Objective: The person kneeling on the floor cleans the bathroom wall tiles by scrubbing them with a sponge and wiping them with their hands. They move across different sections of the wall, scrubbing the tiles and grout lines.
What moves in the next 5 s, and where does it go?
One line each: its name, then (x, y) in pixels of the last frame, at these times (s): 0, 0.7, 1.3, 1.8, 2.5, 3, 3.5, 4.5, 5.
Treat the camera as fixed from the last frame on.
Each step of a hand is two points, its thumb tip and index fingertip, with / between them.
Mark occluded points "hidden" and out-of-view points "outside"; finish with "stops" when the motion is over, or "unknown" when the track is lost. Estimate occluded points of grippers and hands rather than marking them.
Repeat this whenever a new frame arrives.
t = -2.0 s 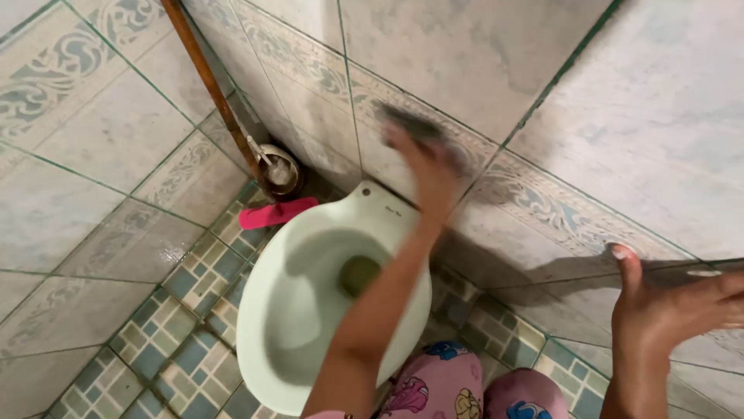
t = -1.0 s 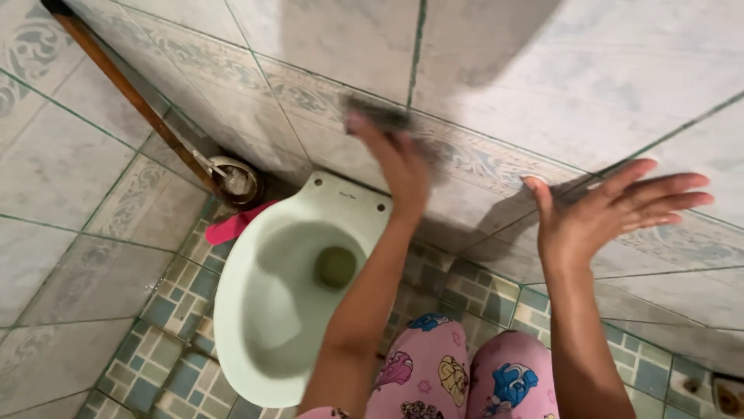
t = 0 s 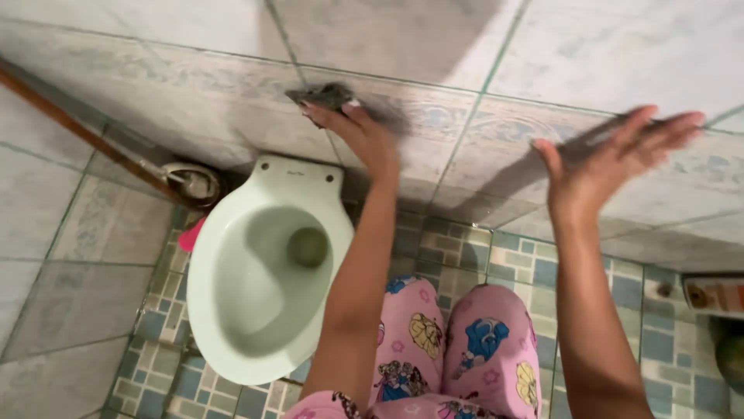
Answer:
dark green scouring sponge: (323, 98) (462, 130) (363, 129) (325, 140) (385, 139) (324, 124) (429, 186) (455, 181) (478, 168)
left hand: (416, 107)/(373, 87) (465, 142)/(422, 125) (373, 138)/(341, 136) (330, 135)/(319, 140) (386, 140)/(361, 141) (339, 130)/(312, 127) (452, 199)/(443, 173) (472, 200)/(484, 181) (495, 185)/(509, 165)
right hand: (530, 145)/(644, 117) (536, 154)/(636, 126) (532, 156)/(632, 132) (536, 155)/(628, 127) (539, 162)/(637, 134) (540, 160)/(645, 138) (527, 163)/(627, 142) (538, 162)/(644, 142) (566, 160)/(636, 139)

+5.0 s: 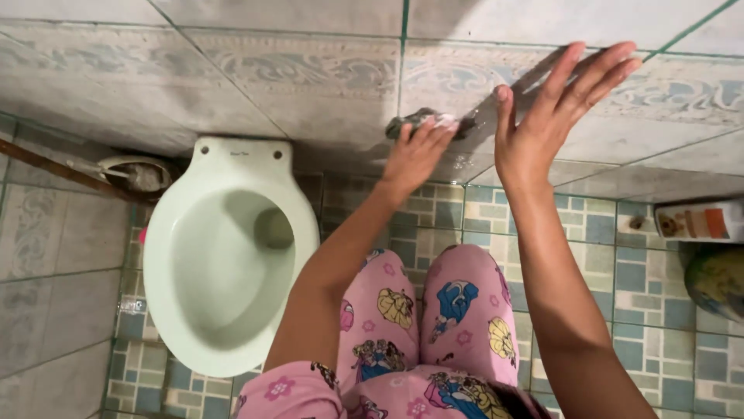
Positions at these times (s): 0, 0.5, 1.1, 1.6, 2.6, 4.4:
dark green scouring sponge: (423, 125) (457, 70) (470, 77) (489, 70) (648, 107) (495, 91)
left hand: (444, 140)/(454, 116) (464, 96)/(475, 66) (443, 112)/(452, 83) (424, 132)/(414, 97) (487, 132)/(466, 84) (465, 114)/(472, 71)
right hand: (504, 102)/(569, 64) (553, 94)/(581, 56) (446, 104)/(450, 88) (481, 88)/(498, 72) (669, 116)/(649, 111) (499, 105)/(497, 100)

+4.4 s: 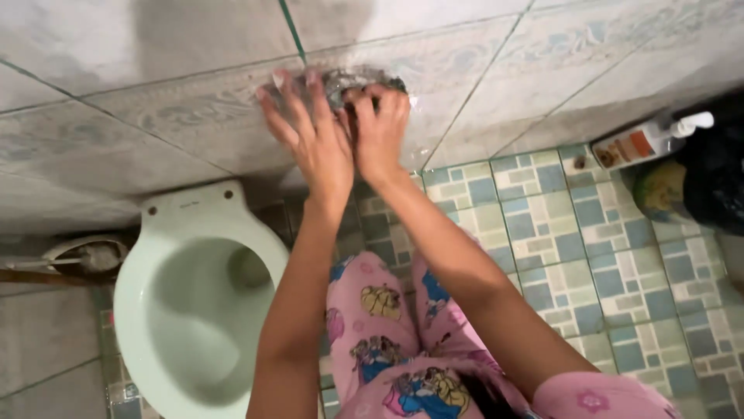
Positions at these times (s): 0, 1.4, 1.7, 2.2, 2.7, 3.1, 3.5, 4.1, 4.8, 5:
dark green scouring sponge: (363, 88) (388, 101) (442, 91) (471, 91) (462, 82) (553, 37) (583, 21) (471, 60) (599, 34) (496, 93)
left hand: (339, 118)/(319, 80) (347, 117)/(313, 77) (353, 114)/(314, 72) (387, 109)/(360, 62) (382, 103)/(363, 59) (392, 102)/(364, 53) (418, 78)/(399, 16) (412, 76)/(390, 19) (424, 80)/(411, 30) (430, 82)/(417, 30)
right hand: (370, 101)/(369, 96) (384, 115)/(393, 110) (415, 105)/(423, 104) (452, 100)/(469, 93) (448, 89)/(471, 77) (526, 46)/(564, 34) (558, 25)/(589, 12) (467, 70)/(487, 50) (569, 51)/(597, 37) (496, 90)/(516, 82)

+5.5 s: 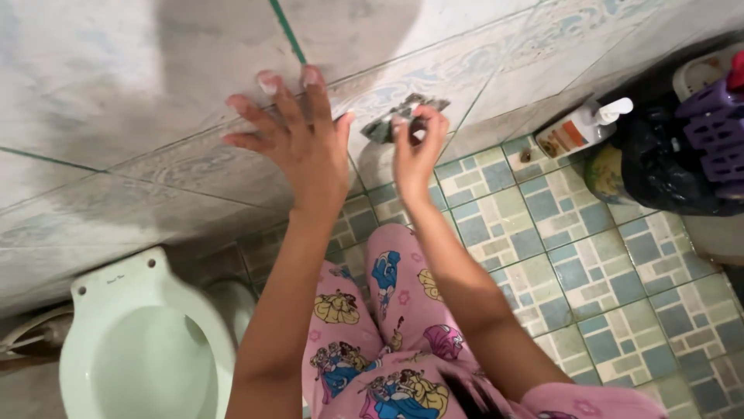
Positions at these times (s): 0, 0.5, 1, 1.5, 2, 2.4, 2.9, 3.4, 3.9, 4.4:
dark green scouring sponge: (403, 119) (394, 118) (404, 104) (417, 129) (388, 150) (410, 134) (371, 133) (366, 136) (313, 133) (304, 151)
left hand: (352, 119)/(313, 81) (350, 114)/(312, 77) (342, 113)/(311, 75) (341, 119)/(316, 80) (325, 136)/(327, 99) (327, 167)/(294, 141) (313, 176)/(293, 152) (307, 184)/(284, 163) (285, 192)/(274, 183) (305, 194)/(302, 188)
right hand: (410, 120)/(428, 109) (395, 121)/(408, 109) (399, 103)/(414, 90) (412, 120)/(435, 112) (380, 148)/(402, 136) (402, 134)/(425, 124) (357, 145)/(374, 130) (355, 154)/(369, 140) (310, 148)/(322, 137) (313, 156)/(321, 164)

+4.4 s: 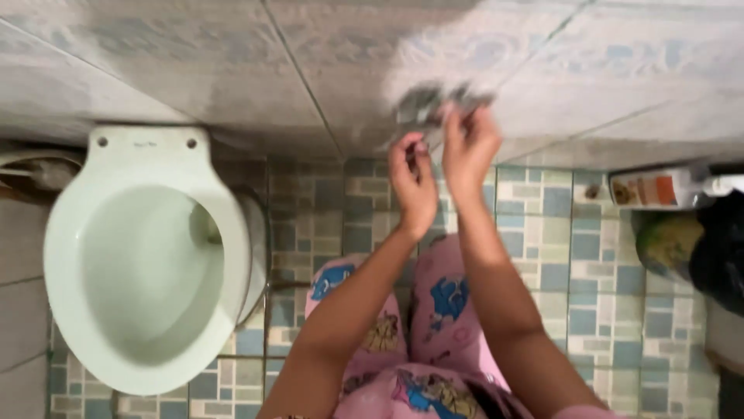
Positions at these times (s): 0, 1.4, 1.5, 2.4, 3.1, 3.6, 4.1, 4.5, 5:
dark green scouring sponge: (442, 104) (427, 120) (433, 101) (390, 123) (402, 94) (385, 95) (423, 90) (336, 103) (320, 122)
left hand: (418, 152)/(417, 143) (426, 141)/(406, 125) (438, 121)/(408, 105) (404, 122)/(381, 120) (412, 103)/(389, 99) (384, 107)/(356, 107) (412, 109)/(385, 98) (337, 112)/(312, 100) (324, 126)/(300, 110)
right hand: (450, 114)/(452, 127) (435, 125)/(438, 128) (449, 119)/(451, 115) (528, 74)/(545, 81) (533, 75)/(556, 78) (533, 81)/(568, 82) (533, 81)/(571, 82) (535, 89)/(571, 88) (532, 89)/(566, 86)

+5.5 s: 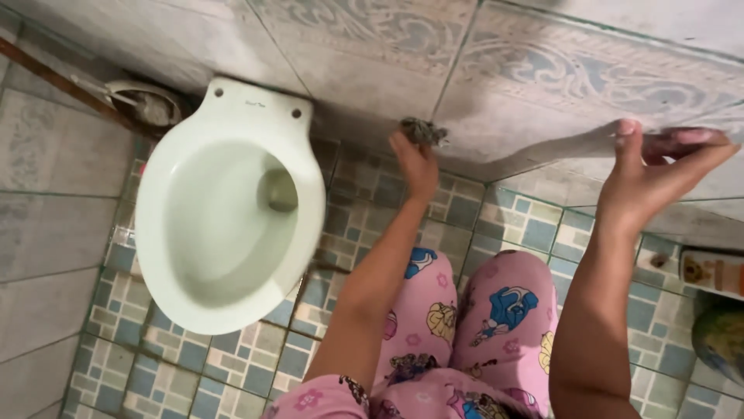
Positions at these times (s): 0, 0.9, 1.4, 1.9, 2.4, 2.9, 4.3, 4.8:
dark green scouring sponge: (423, 132) (345, 104) (312, 104) (287, 89) (246, 48) (331, 103) (509, 155) (659, 193)
left hand: (428, 130)/(418, 116) (356, 108)/(332, 99) (330, 107)/(300, 97) (298, 86)/(271, 79) (266, 63)/(240, 59) (347, 114)/(321, 108) (495, 167)/(505, 148) (556, 157)/(556, 131)
right hand: (630, 137)/(677, 142) (629, 138)/(629, 155) (622, 156)/(618, 148) (617, 156)/(617, 154) (626, 156)/(629, 162) (618, 157)/(662, 159) (522, 173)/(516, 167) (659, 207)/(671, 196)

